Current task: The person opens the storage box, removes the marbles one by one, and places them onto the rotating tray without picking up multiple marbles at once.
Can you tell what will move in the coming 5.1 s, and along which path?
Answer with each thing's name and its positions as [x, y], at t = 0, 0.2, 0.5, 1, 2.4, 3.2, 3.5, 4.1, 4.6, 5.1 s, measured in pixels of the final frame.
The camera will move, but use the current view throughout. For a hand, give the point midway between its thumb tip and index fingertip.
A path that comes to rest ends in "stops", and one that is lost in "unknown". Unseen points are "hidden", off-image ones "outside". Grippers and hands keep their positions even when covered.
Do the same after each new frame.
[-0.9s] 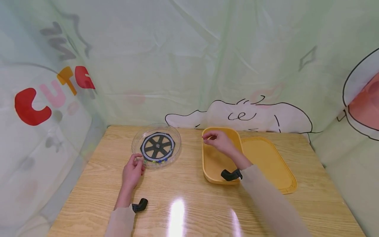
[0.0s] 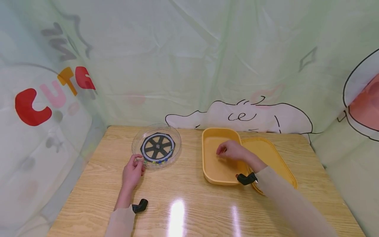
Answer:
small red glass marble: [237, 176] [237, 176] [237, 176] hidden hidden hidden [224, 181] hidden hidden hidden
right hand: [227, 155] [228, 159] [231, 164] [235, 175] [232, 179] [236, 180] [235, 180] [232, 182] [232, 183] [229, 184]

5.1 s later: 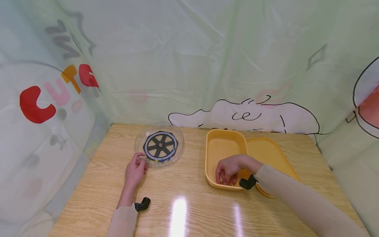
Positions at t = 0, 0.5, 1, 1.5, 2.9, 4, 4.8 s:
small red glass marble: hidden hidden hidden hidden [184, 141] [168, 147] hidden
right hand: [232, 184] [230, 181] [229, 176] [227, 165] [193, 142] [176, 147] [179, 146]

